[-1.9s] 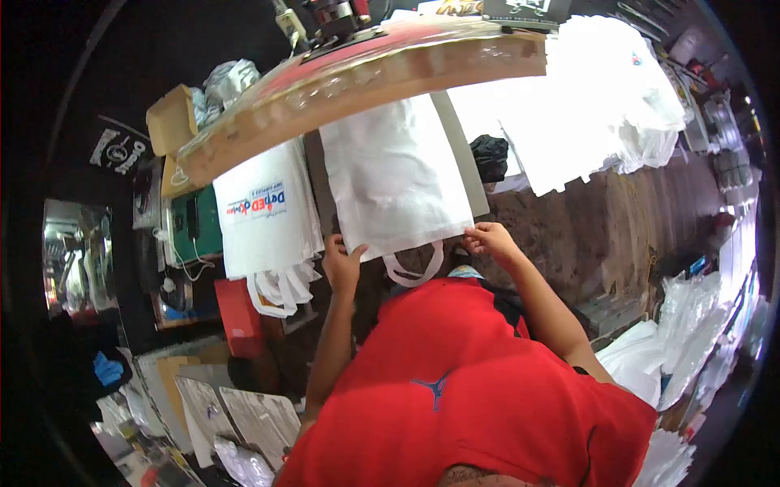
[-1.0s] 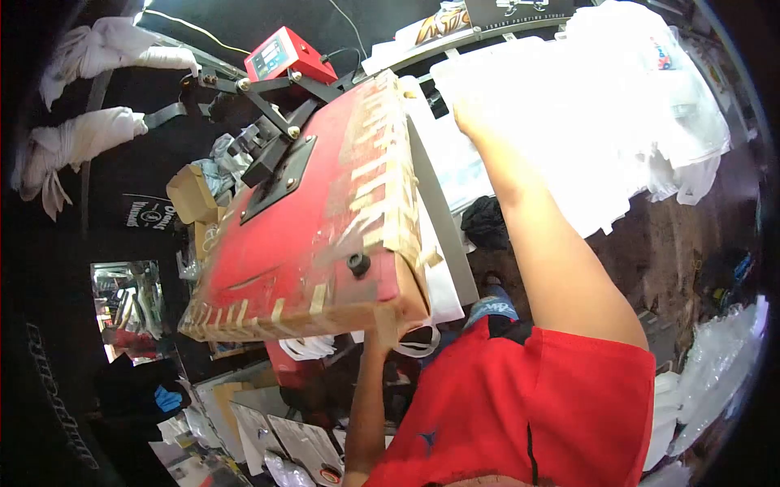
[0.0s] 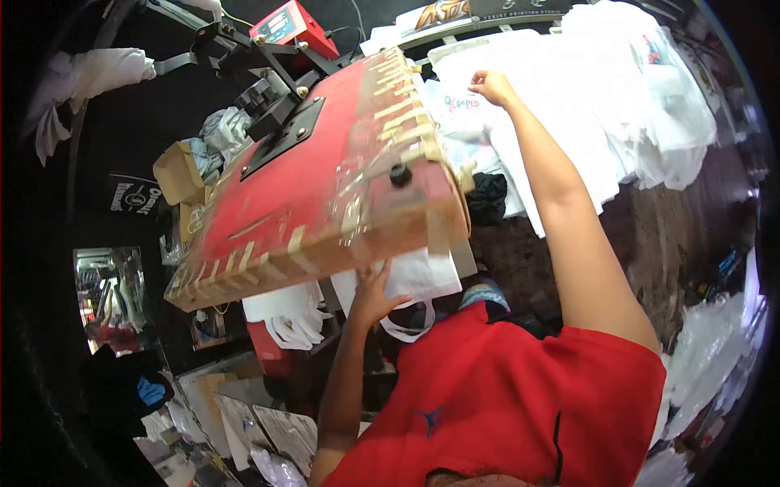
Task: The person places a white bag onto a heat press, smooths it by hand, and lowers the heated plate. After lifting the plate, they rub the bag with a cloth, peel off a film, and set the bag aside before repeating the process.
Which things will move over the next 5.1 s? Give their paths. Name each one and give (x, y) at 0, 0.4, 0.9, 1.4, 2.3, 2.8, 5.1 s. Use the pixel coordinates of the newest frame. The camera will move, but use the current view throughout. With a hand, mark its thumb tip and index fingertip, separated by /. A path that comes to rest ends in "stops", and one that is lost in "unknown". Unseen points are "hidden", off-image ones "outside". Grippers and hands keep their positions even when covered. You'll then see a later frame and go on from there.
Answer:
logo transfer film: (463, 102) (424, 146) (365, 216) (368, 218) (367, 228) stops
left hand: (409, 299)/(381, 254) (407, 303)/(388, 256) (379, 302)/(390, 281) (405, 312)/(391, 282) (392, 273)/(360, 246) (394, 271)/(360, 245) unknown
right hand: (468, 84)/(471, 82) (425, 165)/(430, 157) (318, 224)/(328, 220) (391, 214)/(413, 185) (409, 219)/(420, 211) (402, 263)/(413, 230) unknown

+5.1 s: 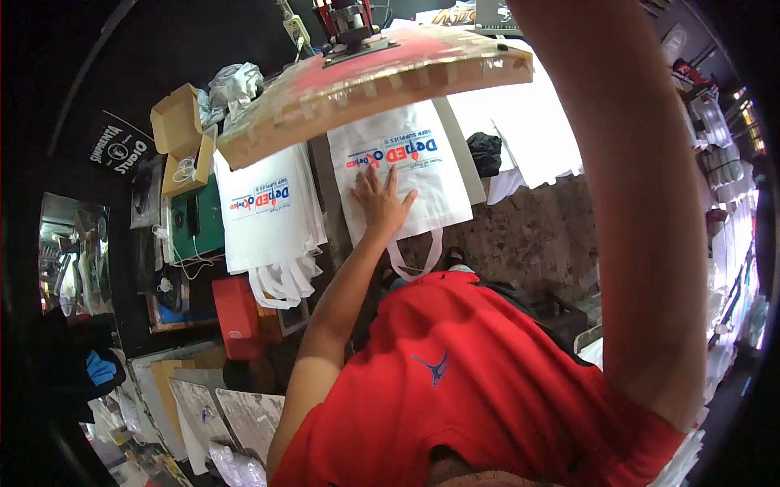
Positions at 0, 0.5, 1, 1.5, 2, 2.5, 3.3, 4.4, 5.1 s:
red heat press plate with lever: hidden (286, 130) (319, 164) (339, 169) (357, 172) (358, 176) (373, 131) (415, 135) (407, 125)

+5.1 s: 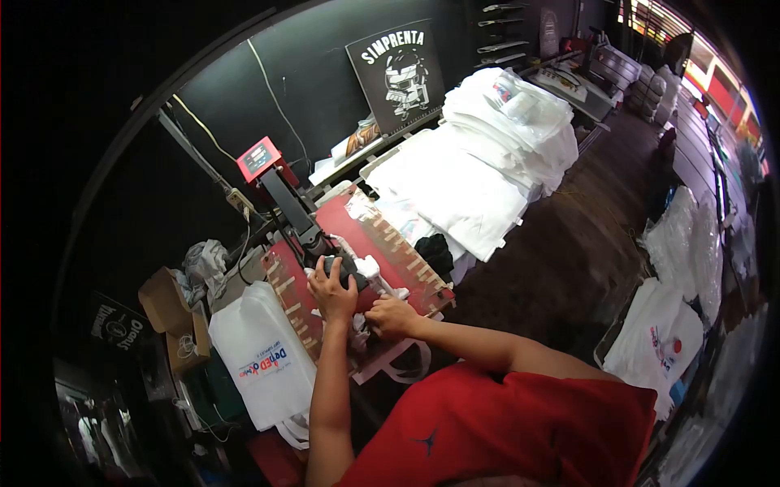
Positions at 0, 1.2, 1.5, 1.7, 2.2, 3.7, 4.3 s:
red heat press plate with lever: (353, 274) (350, 279) (350, 279) (352, 279) (348, 281) (329, 261) (329, 261)
black cloth: (434, 256) (434, 256) (434, 256) (434, 256) (434, 256) (461, 318) (416, 330)
left hand: (349, 275)/(338, 257) (343, 268)/(322, 253) (323, 257)/(299, 265) (326, 256)/(319, 264) (309, 259)/(302, 271) (468, 328)/(452, 298) (423, 350)/(401, 327)
right hand: (373, 325)/(375, 319) (369, 324)/(369, 318) (358, 339)/(367, 320) (363, 342)/(377, 324) (352, 314)/(361, 307) (462, 298)/(450, 306) (407, 330)/(406, 310)

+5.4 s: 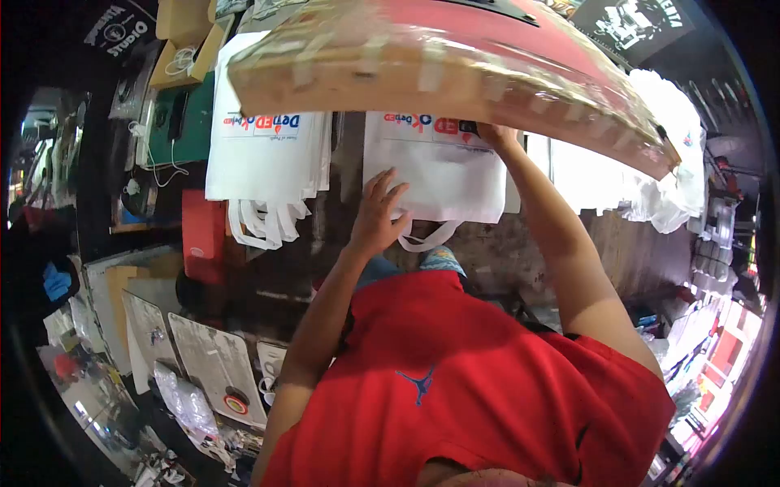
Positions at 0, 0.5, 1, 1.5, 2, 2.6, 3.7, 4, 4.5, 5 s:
black cloth: (473, 127) (390, 132) (389, 127) (398, 94) (450, 111) (486, 127) (425, 127) (394, 99) (400, 105) (397, 111)
right hand: (475, 102)/(477, 93) (359, 128)/(365, 117) (363, 113)/(369, 105) (372, 70)/(380, 49) (440, 98)/(447, 94) (476, 113)/(482, 95) (407, 129)/(416, 116) (375, 103)/(370, 86) (387, 118)/(375, 110) (398, 121)/(398, 97)

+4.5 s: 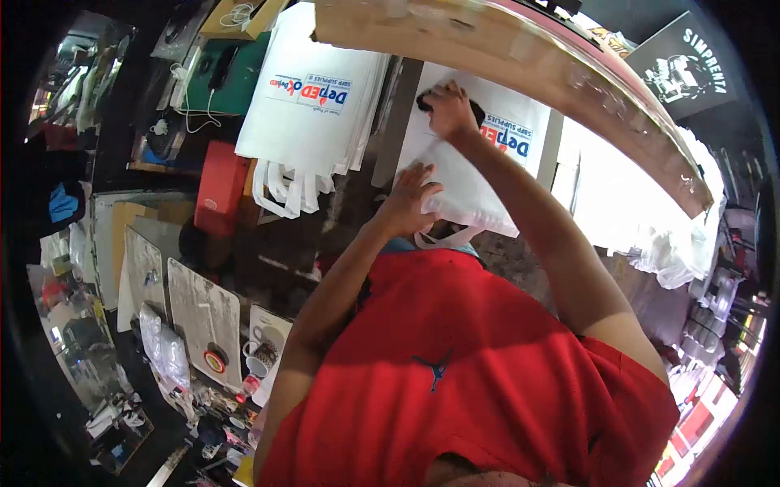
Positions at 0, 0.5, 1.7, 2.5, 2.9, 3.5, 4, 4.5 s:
logo transfer film: (483, 129) (483, 129) (487, 135) (595, 296) (563, 283) (559, 230) (551, 182) (545, 264)
black cloth: (448, 107) (445, 112) (454, 106) (607, 314) (566, 306) (547, 185) (561, 227) (566, 282)
left hand: (437, 211)/(439, 184) (430, 214)/(437, 178) (417, 150)/(416, 133) (399, 204)/(399, 203) (407, 206)/(413, 206) (425, 199)/(419, 185) (427, 205)/(428, 194) (417, 199)/(422, 195)
right hand: (433, 116)/(423, 105) (443, 121)/(448, 98) (449, 127)/(449, 118) (628, 309)/(620, 295) (566, 287)/(577, 281) (543, 191)/(555, 172) (565, 234)/(559, 207) (567, 277)/(565, 270)

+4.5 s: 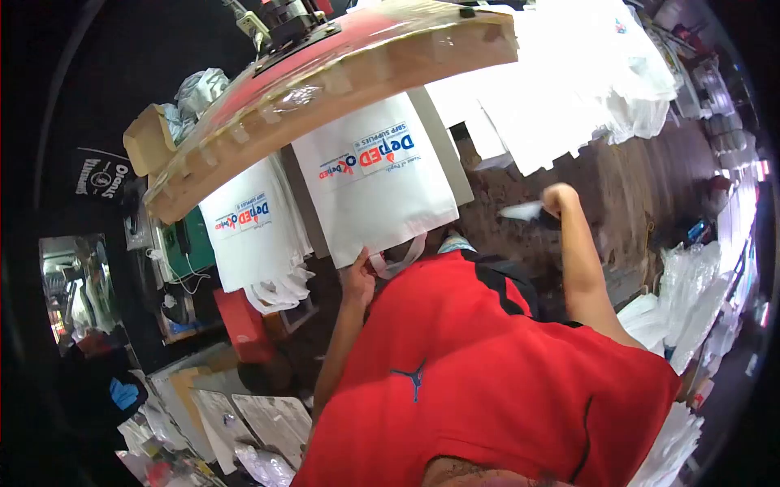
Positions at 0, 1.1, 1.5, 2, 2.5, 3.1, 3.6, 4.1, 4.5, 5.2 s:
white tote bag: (375, 175) (270, 210) (236, 229) (244, 220) (248, 208) (248, 207) (244, 201) stops
black cloth: (550, 213) (472, 143) stops
white tote bag: hidden (516, 110) (516, 110) (516, 110) (516, 110) (537, 100) (533, 102) (565, 159) (473, 174) (359, 173)
left hand: (358, 246)/(363, 239) (234, 258)/(240, 256) (242, 288)/(239, 286) (237, 275)/(230, 284) (248, 249)/(264, 246) (251, 251)/(257, 256) (400, 181)/(407, 188) (544, 171)/(545, 161) (437, 215)/(438, 201) (317, 213)/(307, 203)
right hand: (546, 209)/(541, 203) (495, 164)/(498, 148) (482, 190)/(487, 183) (487, 204)/(489, 202) (519, 178)/(519, 178) (535, 154)/(542, 146) (545, 123)/(545, 124) (580, 257)/(573, 255) (525, 221)/(512, 211) (439, 195)/(448, 187)

